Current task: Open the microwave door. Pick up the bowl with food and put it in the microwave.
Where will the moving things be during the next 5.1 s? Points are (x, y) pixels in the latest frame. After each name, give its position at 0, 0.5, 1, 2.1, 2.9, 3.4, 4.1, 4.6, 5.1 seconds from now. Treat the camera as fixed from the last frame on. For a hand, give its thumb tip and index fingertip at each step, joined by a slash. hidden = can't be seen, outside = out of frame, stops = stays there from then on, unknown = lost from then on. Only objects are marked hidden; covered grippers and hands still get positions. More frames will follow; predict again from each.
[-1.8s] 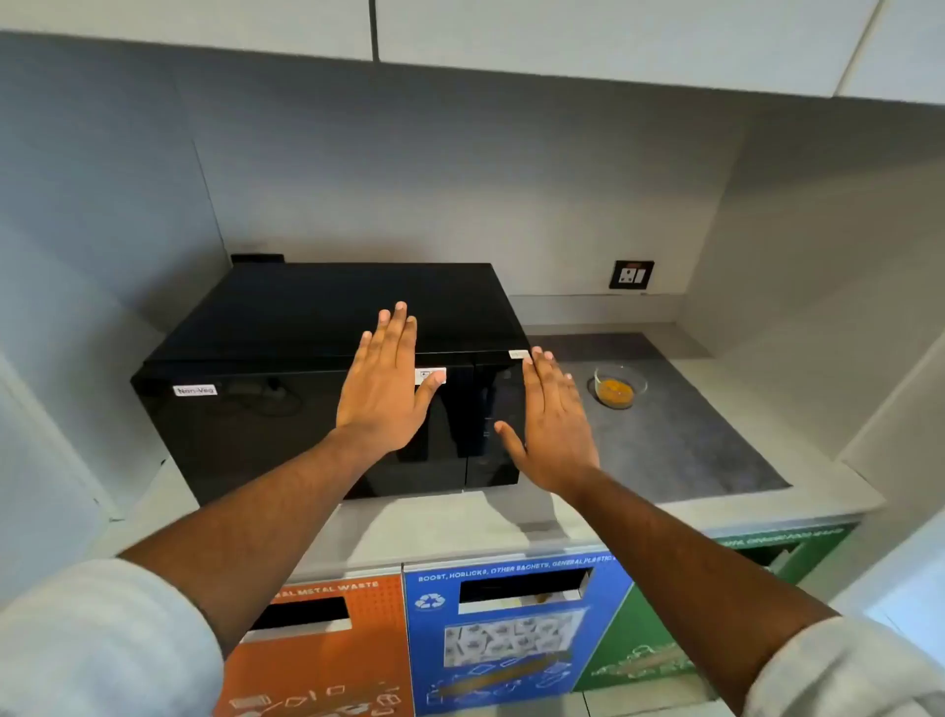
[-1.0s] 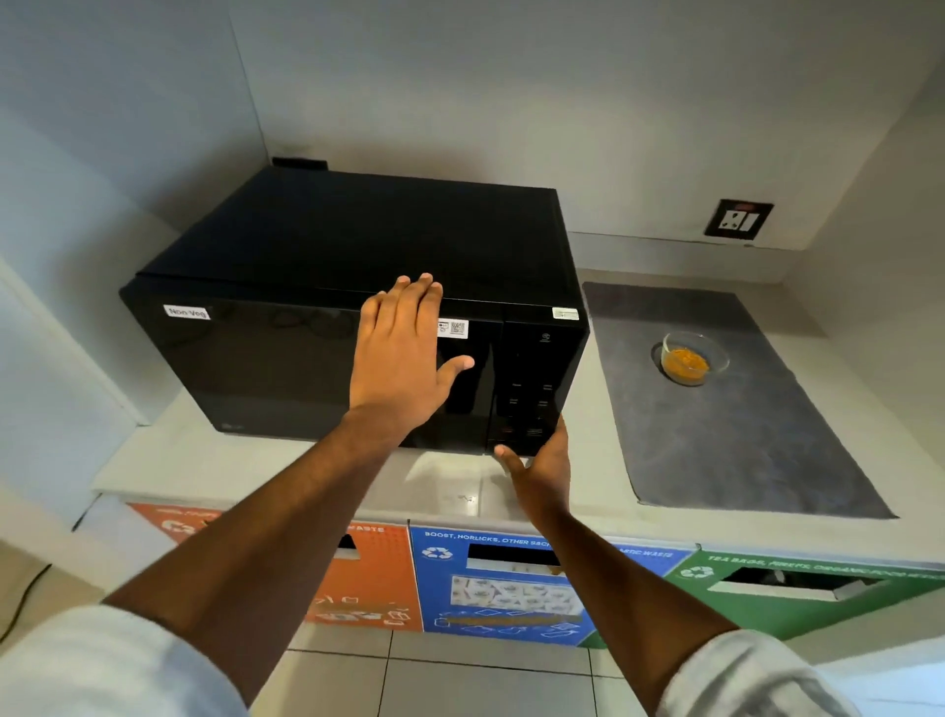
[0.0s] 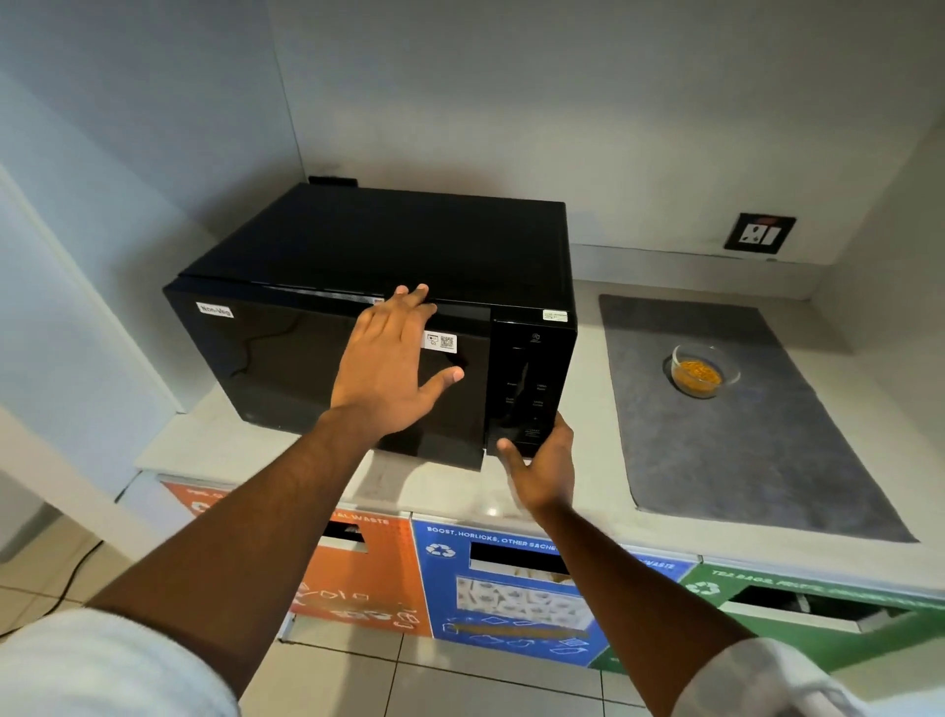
black microwave door: (334, 374) (303, 424) (249, 456) (101, 493) (150, 432) stops
left hand: (461, 367)/(429, 305) (361, 353)/(362, 366) (290, 370)/(257, 358) (158, 435)/(113, 347) (203, 408)/(163, 334) (485, 453)/(454, 369) (687, 467)/(646, 417) (689, 395)/(667, 380) (673, 353)/(673, 352)
right hand: (501, 440)/(545, 411) (523, 359)/(569, 338) (490, 341)/(544, 296) (469, 368)/(516, 298) (478, 391)/(524, 318) (636, 463)/(682, 402) (774, 459)/(791, 439) (760, 401)/(747, 403) (743, 360)/(722, 364)

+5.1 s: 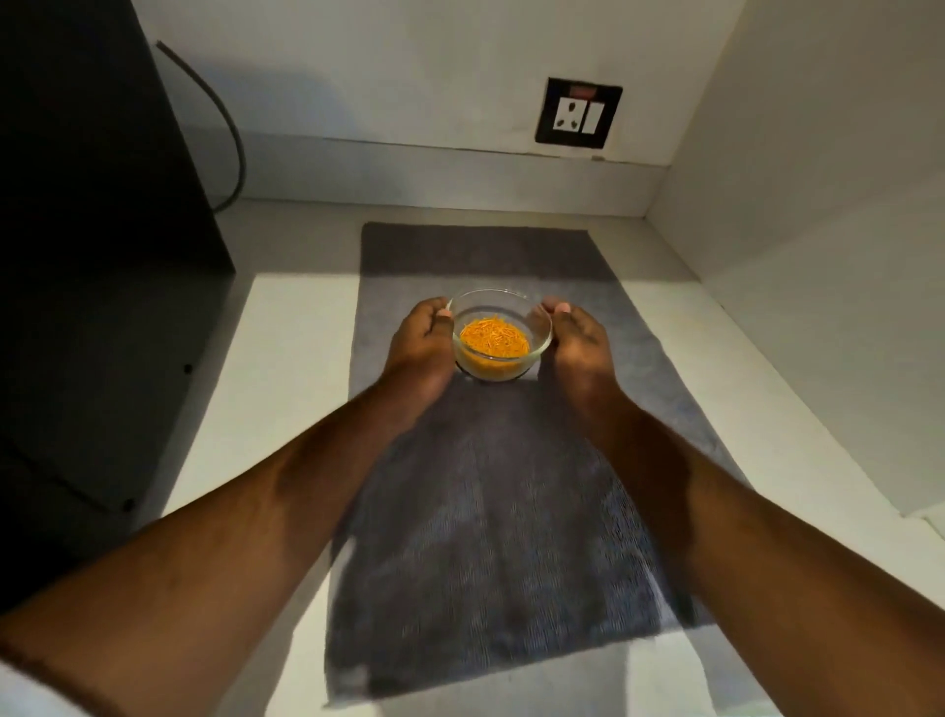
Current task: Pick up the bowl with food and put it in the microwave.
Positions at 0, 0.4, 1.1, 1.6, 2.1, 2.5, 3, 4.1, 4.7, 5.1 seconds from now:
glass bowl of orange food: (498, 336) (497, 336) (498, 428) (449, 696) hidden hidden hidden outside outside outside
left hand: (446, 310)/(453, 306) (461, 304)/(479, 295) (434, 381)/(466, 366) (267, 638)/(378, 562) unknown
right hand: (558, 309)/(531, 318) (530, 296)/(512, 289) (543, 381)/(515, 365) (552, 568)/(482, 537) unknown

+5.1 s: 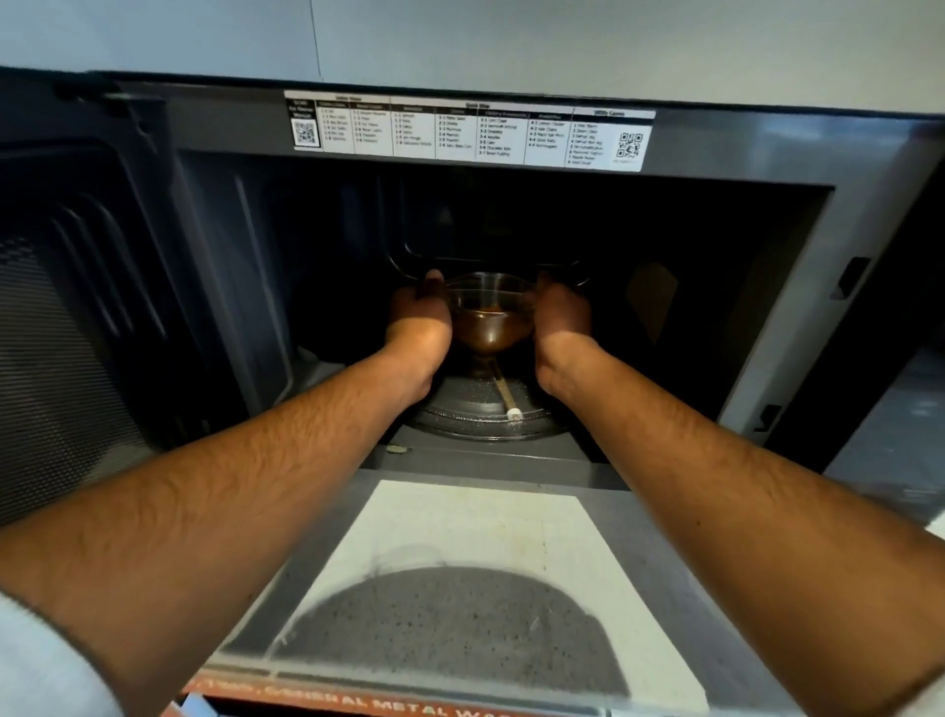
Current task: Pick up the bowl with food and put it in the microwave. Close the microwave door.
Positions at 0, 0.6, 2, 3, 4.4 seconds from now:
black microwave door: (71, 337) (71, 337) outside (468, 556) (495, 337)
left hand: (430, 272)/(447, 289) (442, 336)/(445, 346) unknown
right hand: (543, 290)/(518, 294) (552, 347)/(550, 335) outside outside outside

